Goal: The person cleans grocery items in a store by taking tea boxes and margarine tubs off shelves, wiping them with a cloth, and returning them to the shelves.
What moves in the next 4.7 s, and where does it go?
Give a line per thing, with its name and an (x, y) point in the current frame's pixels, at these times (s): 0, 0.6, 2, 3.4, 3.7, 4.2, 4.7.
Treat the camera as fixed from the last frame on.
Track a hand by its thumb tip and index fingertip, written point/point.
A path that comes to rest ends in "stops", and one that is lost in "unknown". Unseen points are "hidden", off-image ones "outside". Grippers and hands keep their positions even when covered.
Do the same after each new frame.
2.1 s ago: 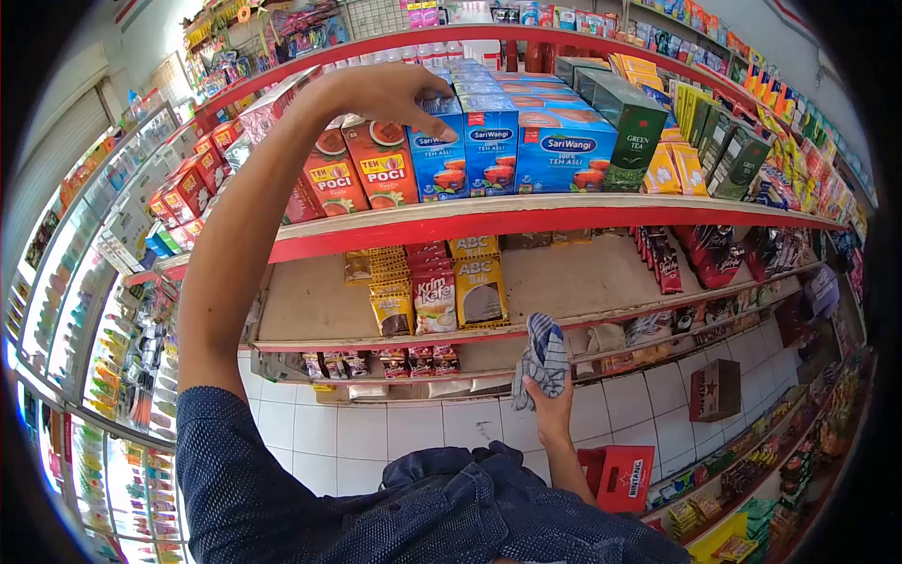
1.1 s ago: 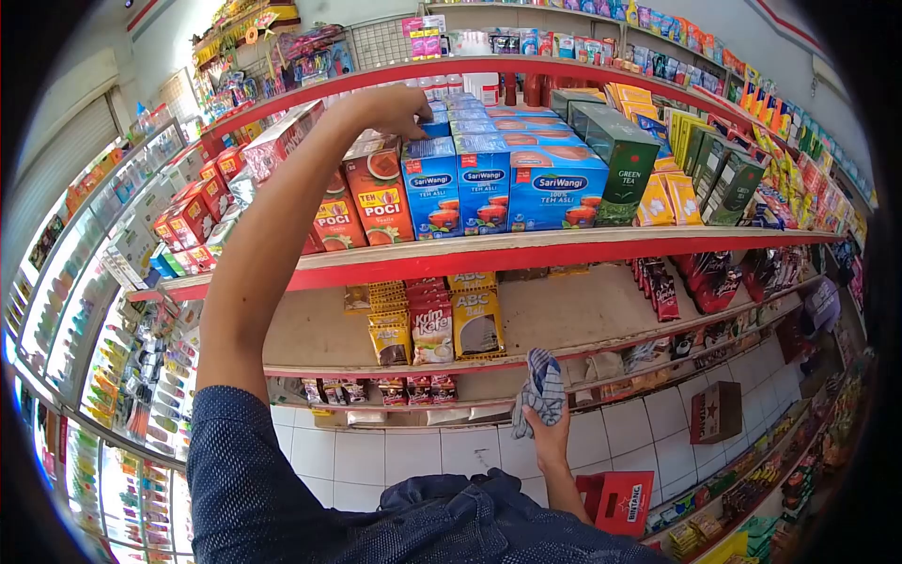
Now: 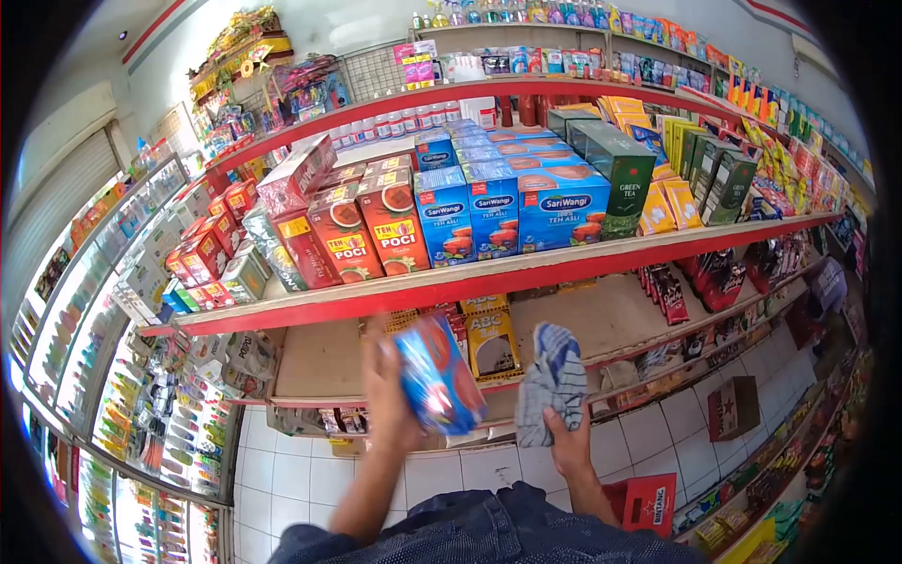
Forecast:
blue and grey striped cloth: (552, 381) (447, 401) (496, 388) (469, 416) (500, 411) (519, 392) (544, 396)
blue SariWangi tea box: (437, 375) (453, 440) (469, 425) (440, 400) (440, 406) (451, 389) (403, 141)
left hand: (384, 340)/(381, 317) (433, 406)/(435, 396) (444, 406)/(455, 395) (405, 389)/(425, 374) (414, 392)/(433, 381) (451, 413)/(423, 350) (391, 136)/(377, 73)
right hand: (542, 413)/(557, 389) (451, 430)/(451, 399) (494, 414)/(510, 394) (467, 451)/(478, 408) (480, 440)/(496, 404) (505, 414)/(514, 392) (531, 418)/(544, 394)

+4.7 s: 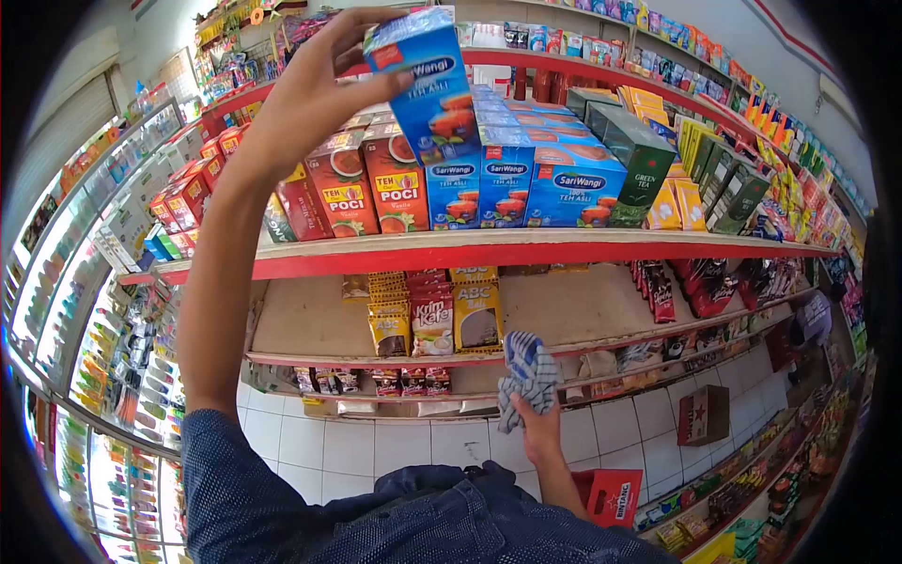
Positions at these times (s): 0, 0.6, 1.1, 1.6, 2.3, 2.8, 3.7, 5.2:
blue and grey striped cloth: (528, 376) (538, 380) (537, 387) (549, 389) (522, 356) (407, 397) (482, 378) (471, 385)
blue SariWangi tea box: (427, 87) (449, 82) (449, 121) stops
blue SariWangi tea box: (449, 107) (449, 107) (449, 107) (448, 97) (415, 366) (401, 360) (459, 434) (449, 412)
left hand: (415, 79)/(408, 14) (448, 80)/(447, 43) (448, 111)/(438, 103) (435, 107)/(428, 83) (360, 335)/(395, 323) (379, 361)/(414, 363) (445, 406)/(463, 413) (429, 377)/(458, 380)
right hand: (513, 398)/(529, 375) (523, 398)/(541, 378) (521, 402)/(540, 382) (534, 403)/(553, 386) (517, 387)/(529, 361) (424, 425)/(427, 387) (477, 391)/(487, 374) (464, 413)/(484, 384)

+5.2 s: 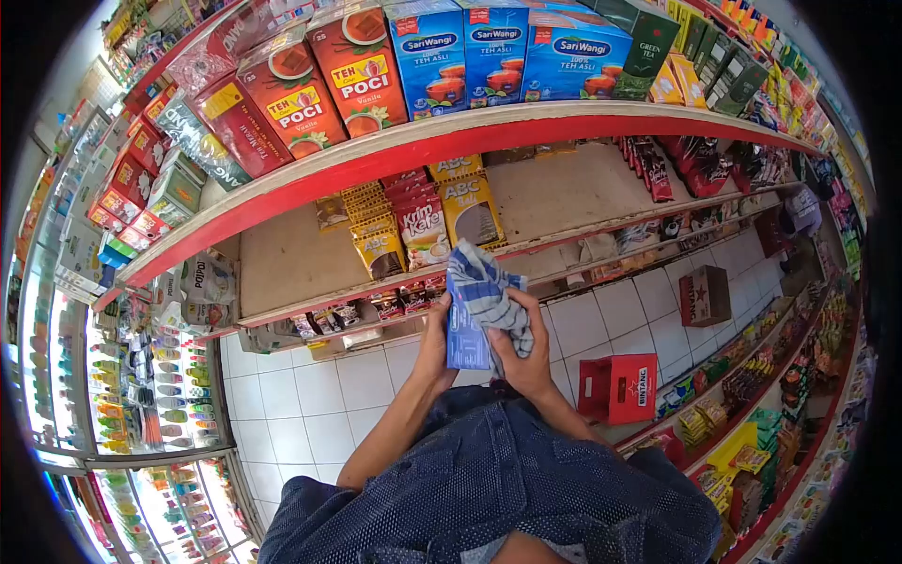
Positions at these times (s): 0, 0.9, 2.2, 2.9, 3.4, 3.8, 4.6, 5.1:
blue and grey striped cloth: (492, 293) (503, 319) (578, 269) (561, 279) (572, 270) (575, 276) (598, 295) (590, 318)
blue SariWangi tea box: (469, 327) (461, 287) outside outside outside outside stops
left hand: (440, 293)/(471, 289) (479, 319)/(440, 263) (302, 11)/outside outside outside outside outside (582, 140)/(596, 120)
right hand: (491, 327)/(505, 290) (505, 310)/(488, 301) (559, 307)/(584, 262) (548, 308)/(568, 269) (564, 294)/(582, 259) (568, 300)/(581, 265) (593, 316)/(604, 283) (592, 338)/(597, 303)

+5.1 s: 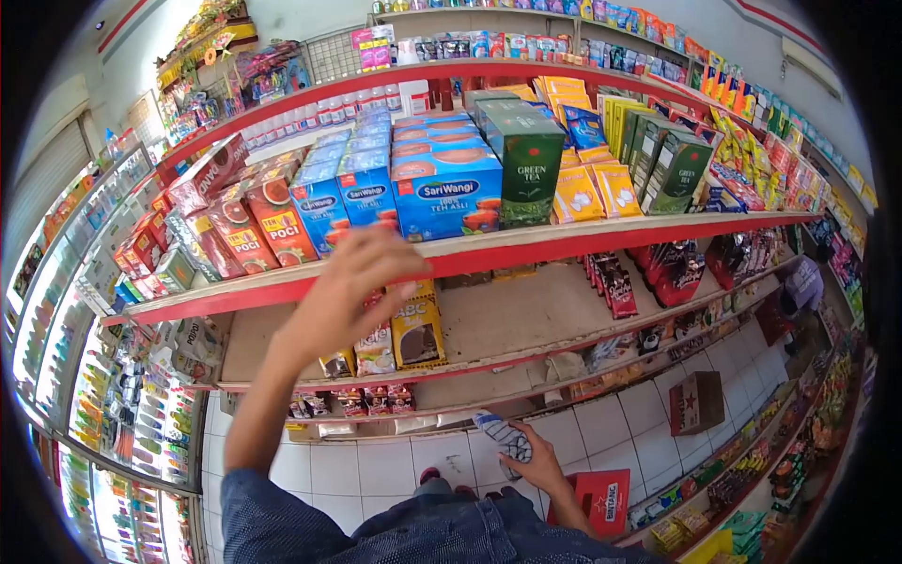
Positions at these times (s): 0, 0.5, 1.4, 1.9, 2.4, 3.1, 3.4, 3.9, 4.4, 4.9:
blue and grey striped cloth: (503, 437) (487, 432) (347, 498) (249, 497) (205, 503) (192, 538) (183, 538) (168, 552) (160, 543) (157, 545)
left hand: (405, 284)/(421, 264) (412, 470)/(414, 470) (272, 528)/(276, 527) (180, 551)/(180, 546) unknown
right hand: (502, 456)/(513, 424) (486, 438)/(494, 420) (342, 495)/(353, 493) (243, 496)/(249, 491) (203, 504)/(207, 501) (187, 536)/(194, 537) (180, 538)/(185, 538) (163, 551)/(170, 553) (157, 542)/(163, 545) (151, 542)/(159, 545)

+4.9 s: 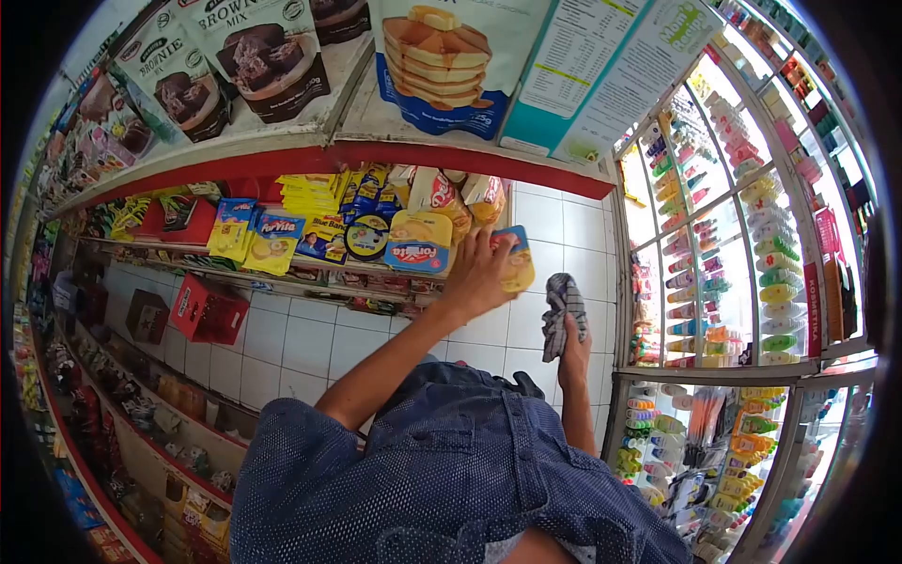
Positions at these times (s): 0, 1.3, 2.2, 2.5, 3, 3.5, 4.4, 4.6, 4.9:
blue and grey striped cloth: (562, 313) (457, 286) (510, 265) (444, 285) (420, 274) (498, 265) (484, 277) (479, 273) (491, 265)
yellow ForVita margarine tub: (507, 259) (439, 316) (452, 282) (446, 281) (433, 280) (419, 279) (426, 288) (423, 247) (429, 255)
left hand: (516, 291)/(509, 239) (447, 273)/(466, 270) (412, 239)/(447, 244) (422, 246)/(452, 246) (427, 258)/(451, 254) (397, 239)/(439, 248) (419, 259)/(450, 266) (407, 243)/(436, 242) (398, 238)/(427, 225)
right hand: (570, 316)/(565, 313) (472, 300)/(486, 274) (486, 284)/(513, 258) (442, 312)/(463, 277) (443, 292)/(457, 247) (511, 268)/(506, 251) (497, 286)/(493, 267) (492, 279)/(492, 261) (482, 284)/(493, 269)

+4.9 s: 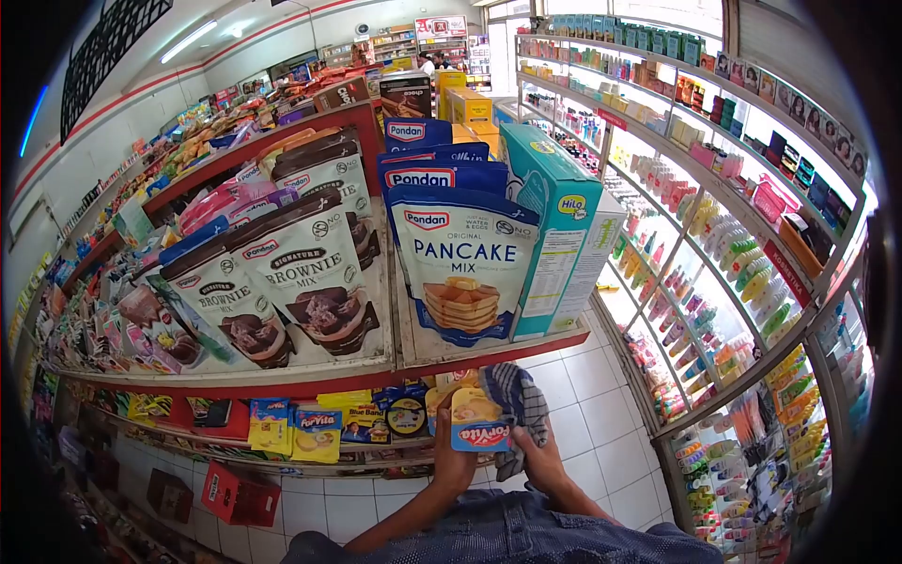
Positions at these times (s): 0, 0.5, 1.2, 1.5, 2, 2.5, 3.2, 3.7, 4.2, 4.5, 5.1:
blue and grey striped cloth: (519, 409) (527, 403) (552, 437) (571, 424) (535, 398) (575, 418) (535, 426) (487, 425) (483, 432) (453, 447) (489, 422)
yellow ForVita margarine tub: (479, 420) (478, 417) (515, 442) (535, 418) (496, 401) stops
yellow ForVita margarine tub: (440, 406) (440, 406) (440, 406) (440, 406) (451, 410) (454, 409) (453, 428) (460, 452) (461, 452) (465, 446) (470, 455)
left hand: (446, 414)/(461, 397) (470, 420)/(459, 409) (513, 447)/(505, 419) (480, 447)/(471, 415) (453, 438)/(433, 396) (458, 439)/(436, 390) (452, 460)/(452, 415) (473, 482)/(437, 420) (466, 459)/(451, 423) (436, 441)/(462, 431) (441, 443)/(459, 436)
right hand: (518, 425)/(520, 411) (519, 421)/(529, 406) (543, 450)/(541, 439) (562, 429)/(560, 425) (524, 402)/(532, 393) (572, 419)/(574, 416) (532, 429)/(535, 423) (486, 445)/(498, 416) (488, 459)/(485, 429) (464, 477)/(455, 450) (508, 435)/(502, 424)

